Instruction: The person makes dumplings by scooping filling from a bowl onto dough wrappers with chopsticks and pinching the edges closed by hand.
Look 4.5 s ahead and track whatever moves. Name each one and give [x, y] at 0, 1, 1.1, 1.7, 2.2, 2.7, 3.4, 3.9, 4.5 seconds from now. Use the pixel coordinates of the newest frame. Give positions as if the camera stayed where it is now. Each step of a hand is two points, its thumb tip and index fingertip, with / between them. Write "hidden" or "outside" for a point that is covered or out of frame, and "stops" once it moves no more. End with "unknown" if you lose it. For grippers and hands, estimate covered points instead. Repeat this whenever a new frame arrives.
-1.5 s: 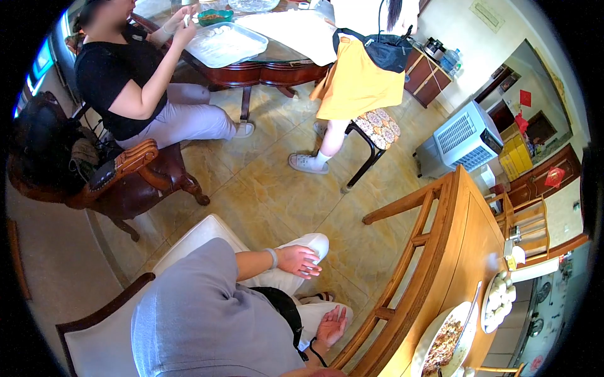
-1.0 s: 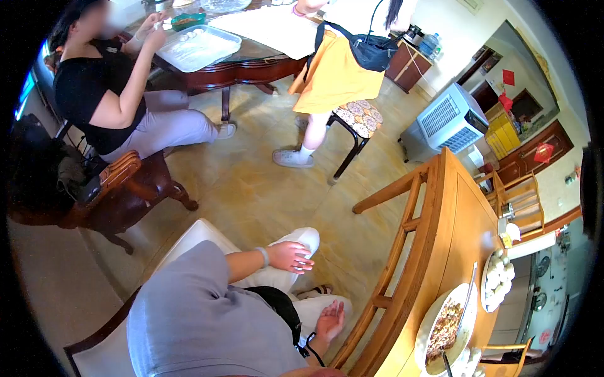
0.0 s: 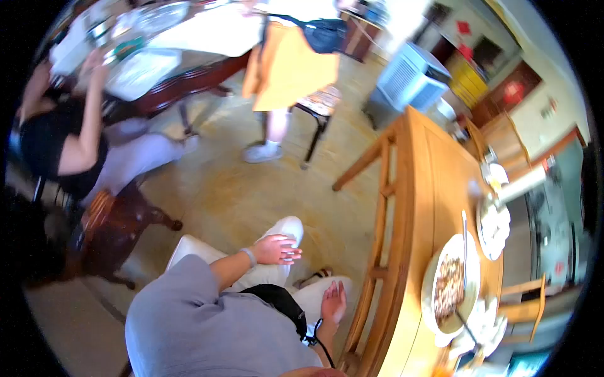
left hand: [284, 238]/[297, 243] [241, 176]/[256, 176] [235, 161]/[248, 161] [209, 29]/[208, 31] [215, 40]/[213, 38] [224, 34]/[222, 32] [210, 23]/[210, 20] [238, 43]/[243, 41] [358, 244]/[372, 240]
right hand: [344, 290]/[341, 282] [342, 295]/[340, 288] [341, 285]/[339, 279] [332, 262]/[330, 260] [329, 275]/[326, 276] [331, 282]/[328, 281] [331, 288]/[330, 286] [347, 308]/[348, 299] [469, 347]/[465, 340]

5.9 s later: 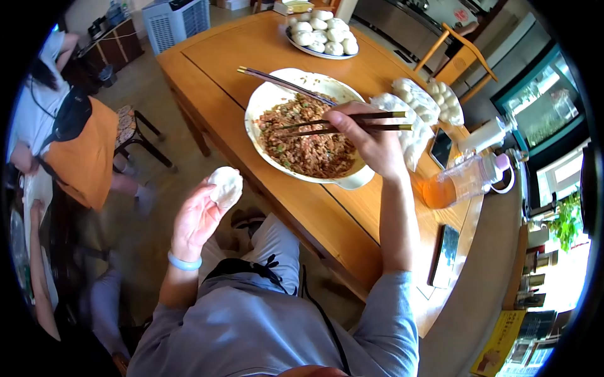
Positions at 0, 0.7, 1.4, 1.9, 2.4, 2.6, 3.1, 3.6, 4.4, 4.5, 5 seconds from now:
round white dough wrapper: [225, 187] [223, 193] [220, 197] [214, 203] [211, 206] [208, 205] [195, 210] [202, 210] [233, 159] [233, 154] [247, 148]
pair of dark chopsticks with gold ends: [344, 123] [351, 131] [312, 136] [254, 60] [328, 129] [365, 150] [350, 124] [351, 123] [350, 132] [349, 133] [360, 132]
left hand: [212, 186]/[224, 171] [211, 191]/[221, 178] [208, 194]/[219, 182] [202, 201]/[213, 189] [200, 204]/[211, 193] [197, 206]/[208, 193] [189, 208]/[193, 200] [195, 207]/[201, 198] [217, 158]/[231, 145] [218, 153]/[231, 139] [235, 151]/[250, 134]
right hand: [335, 118]/[331, 116] [342, 120]/[337, 126] [289, 125]/[293, 121] [224, 67]/[258, 79] [271, 143]/[291, 143] [320, 159]/[320, 157] [361, 98]/[362, 97] [366, 106]/[362, 106] [360, 115]/[352, 120] [358, 113]/[350, 120] [363, 113]/[355, 122]

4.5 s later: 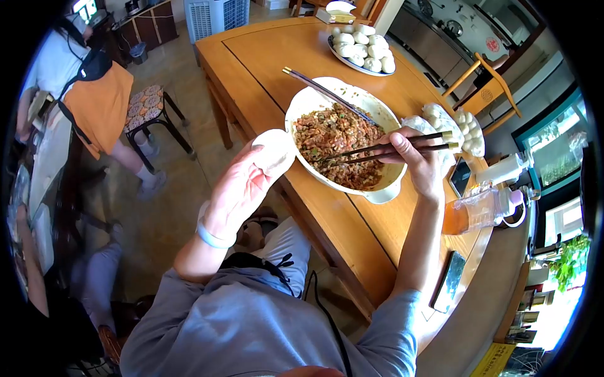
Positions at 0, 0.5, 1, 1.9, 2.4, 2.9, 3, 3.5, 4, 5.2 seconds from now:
round white dough wrapper: [273, 152] [287, 148] [295, 146] [317, 162] [316, 163] [315, 163] [312, 162] [301, 158] [300, 159] [309, 164]
pair of dark chopsticks with gold ends: [385, 150] [395, 151] [400, 145] [389, 148] [379, 149] [381, 145] [391, 146] [397, 151] [388, 148] [377, 147]
left hand: [258, 147]/[272, 136] [276, 148]/[292, 135] [285, 148]/[299, 137] [299, 151]/[324, 147] [301, 152]/[324, 149] [301, 154]/[323, 149] [296, 152]/[318, 148] [281, 148]/[302, 146] [281, 148]/[302, 146] [294, 154]/[317, 149]
right hand: [398, 134]/[389, 138] [402, 134]/[392, 140] [427, 125]/[414, 130] [431, 128]/[414, 131] [428, 125]/[409, 129] [429, 123]/[409, 127] [439, 124]/[420, 127] [413, 130]/[400, 137] [410, 126]/[397, 133] [426, 122]/[405, 126]

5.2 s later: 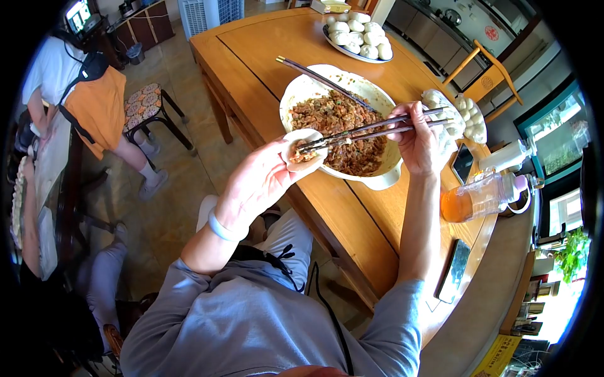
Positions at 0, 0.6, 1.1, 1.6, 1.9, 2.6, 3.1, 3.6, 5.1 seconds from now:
round white dough wrapper: [304, 150] [305, 152] [293, 149] [286, 147] [284, 146] [281, 144] [294, 145] [295, 146] hidden
pair of dark chopsticks with gold ends: [374, 131] [380, 130] [403, 129] [380, 132] [389, 127] [386, 124] [386, 123] [380, 131] [378, 131]
left hand: [288, 140]/[312, 135] [289, 141]/[311, 136] [274, 140]/[296, 137] [266, 137]/[286, 134] [265, 136]/[286, 132] [260, 136]/[283, 131] [274, 136]/[297, 131] [275, 136]/[301, 131] unknown
right hand: [423, 104]/[402, 109] [424, 104]/[405, 110] [441, 109]/[425, 111] [395, 112]/[383, 117] [412, 106]/[398, 111] [409, 103]/[394, 109] [436, 110]/[413, 107] [438, 128]/[416, 115] [423, 109]/[405, 114]

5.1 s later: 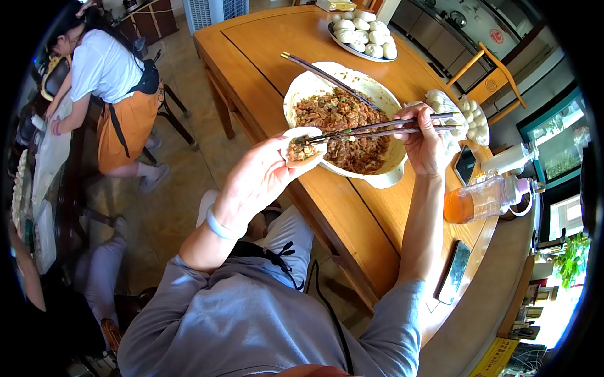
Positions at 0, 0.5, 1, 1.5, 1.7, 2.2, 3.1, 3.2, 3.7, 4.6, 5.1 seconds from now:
round white dough wrapper: hidden [295, 147] [284, 150] [284, 155] [290, 161] [298, 169] [293, 165] [294, 164] [287, 150] [318, 161] [314, 159]
pair of dark chopsticks with gold ends: [382, 129] [428, 130] [411, 152] [406, 172] [406, 172] [406, 172] [406, 172] [406, 172] [437, 151] [402, 182] [396, 166]
right hand: [427, 108]/[409, 112] [439, 110]/[432, 115] [420, 138]/[414, 141] [388, 195]/[389, 193] [337, 201]/[334, 192] [321, 186]/[315, 179] [401, 186]/[401, 185] [412, 180]/[415, 176] [441, 135]/[429, 144] [417, 185]/[416, 171] [427, 155]/[416, 147]

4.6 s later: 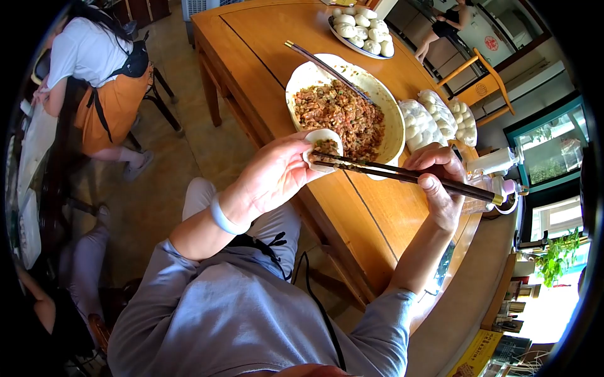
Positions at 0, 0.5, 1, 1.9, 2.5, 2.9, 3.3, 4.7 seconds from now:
round white dough wrapper: [323, 151] [319, 148] [317, 149] [311, 148] [314, 149] [315, 150] [314, 151] [288, 148]
pair of dark chopsticks with gold ends: [406, 175] [397, 160] [391, 159] [426, 147] [399, 169] [401, 170] [400, 167] [408, 164]
left hand: [310, 140]/[331, 133] [305, 138]/[328, 132] [303, 137]/[327, 133] [297, 135]/[318, 131] [300, 137]/[324, 131] [300, 137]/[323, 132] [298, 138]/[322, 133] [269, 135]/[295, 134]
right hand: [422, 178]/[420, 165] [429, 152]/[419, 144] [416, 152]/[409, 142] [455, 136]/[443, 135] [419, 162]/[413, 153] [421, 163]/[414, 155] [430, 155]/[418, 147] [400, 187]/[400, 188]

